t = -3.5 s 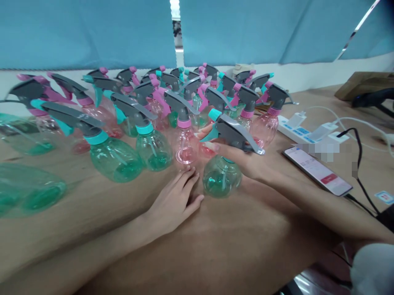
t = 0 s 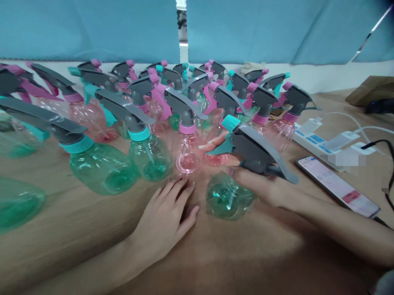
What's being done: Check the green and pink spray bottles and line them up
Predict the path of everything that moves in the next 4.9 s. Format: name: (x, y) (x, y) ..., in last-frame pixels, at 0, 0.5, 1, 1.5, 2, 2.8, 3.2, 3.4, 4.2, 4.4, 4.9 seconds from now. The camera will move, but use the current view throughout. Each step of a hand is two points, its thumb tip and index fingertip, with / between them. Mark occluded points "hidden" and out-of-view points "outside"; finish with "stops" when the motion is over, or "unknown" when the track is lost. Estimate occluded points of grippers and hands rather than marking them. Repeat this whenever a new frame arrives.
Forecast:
right hand: (229, 172)/(210, 153) (214, 162)/(207, 155) (224, 158)/(218, 169) (220, 156)/(201, 154) (219, 161)/(212, 169) (220, 161)/(211, 159) (221, 158)/(211, 154) (223, 157)/(209, 155) (227, 157)/(219, 165) (224, 159)/(213, 156) (223, 160)/(212, 152)

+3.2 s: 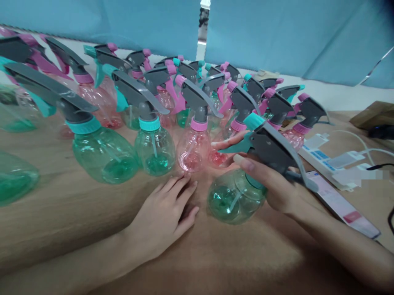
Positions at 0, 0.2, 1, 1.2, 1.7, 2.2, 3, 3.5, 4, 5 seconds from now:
green spray bottle with grey and teal trigger: (243, 188) (242, 188) (246, 191) (244, 189) (245, 189) (244, 190) (245, 190) (246, 190) (245, 202) outside
left hand: (195, 206)/(196, 185) (195, 207)/(196, 185) (195, 207)/(196, 185) (195, 207)/(195, 185) (195, 206)/(195, 184) (195, 207)/(195, 185) (195, 206)/(196, 185) (195, 206)/(196, 186) (203, 220)/(205, 187) outside
right hand: (235, 158)/(224, 153) (236, 158)/(220, 154) (244, 157)/(231, 165) (239, 160)/(224, 156) (236, 161)/(224, 151) (236, 161)/(227, 159) (237, 168)/(227, 167) (241, 173)/(238, 166) (232, 178)/(238, 189) unknown

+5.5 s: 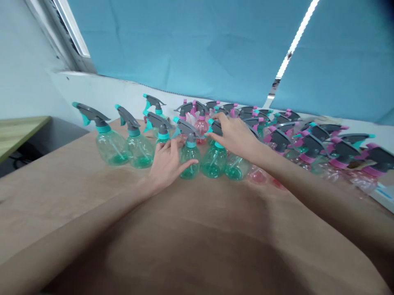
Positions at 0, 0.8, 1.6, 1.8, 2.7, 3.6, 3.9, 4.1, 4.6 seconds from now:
green spray bottle with grey and teal trigger: (190, 156) (191, 147) stops
green spray bottle with grey and teal trigger: (215, 157) (215, 158) (214, 159) (214, 158) (244, 189) (308, 210) (305, 200) (298, 197) (290, 194)
left hand: (201, 163)/(185, 141) (197, 160)/(187, 144) (185, 164)/(186, 154) (187, 163)/(186, 151) (252, 215)/(241, 175) (331, 243)/(310, 194) (280, 220)/(277, 189) (260, 214)/(262, 190) (252, 209)/(255, 191)
right hand: (209, 135)/(215, 118) (215, 134)/(214, 121) (213, 134)/(211, 122) (211, 134)/(210, 122) (252, 165)/(249, 147) (332, 181)/(329, 183) (313, 172)/(316, 174) (303, 169)/(304, 172) (289, 168)/(283, 169)

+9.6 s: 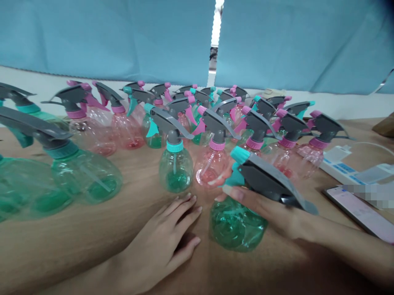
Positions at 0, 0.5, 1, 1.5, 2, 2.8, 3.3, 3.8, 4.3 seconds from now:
green spray bottle with grey and teal trigger: (243, 216) (242, 216) (243, 216) (244, 216) (246, 216) (248, 222) stops
right hand: (227, 193)/(219, 194) (226, 188)/(210, 180) (224, 189)/(211, 187) (223, 195)/(204, 170) (225, 189)/(237, 204) (226, 188)/(220, 176) (226, 190)/(219, 175) (223, 193)/(207, 168) (224, 192)/(208, 180)

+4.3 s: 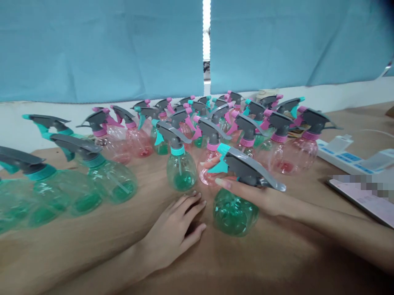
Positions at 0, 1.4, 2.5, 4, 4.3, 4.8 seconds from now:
green spray bottle with grey and teal trigger: (238, 205) (247, 209) (148, 184) (146, 170) stops
green spray bottle with grey and teal trigger: (181, 166) (181, 166) (181, 166) (182, 165) (181, 169) (211, 216)
left hand: (203, 224)/(207, 203) (188, 239)/(191, 216) (144, 278)/(157, 251) (157, 240)/(168, 225) (163, 227)/(168, 208) (213, 246)/(199, 197)
right hand: (217, 182)/(205, 174) (232, 210)/(223, 162) (132, 186)/(147, 167) (165, 137)/(173, 121) (169, 144)/(173, 138) (206, 212)/(192, 179)

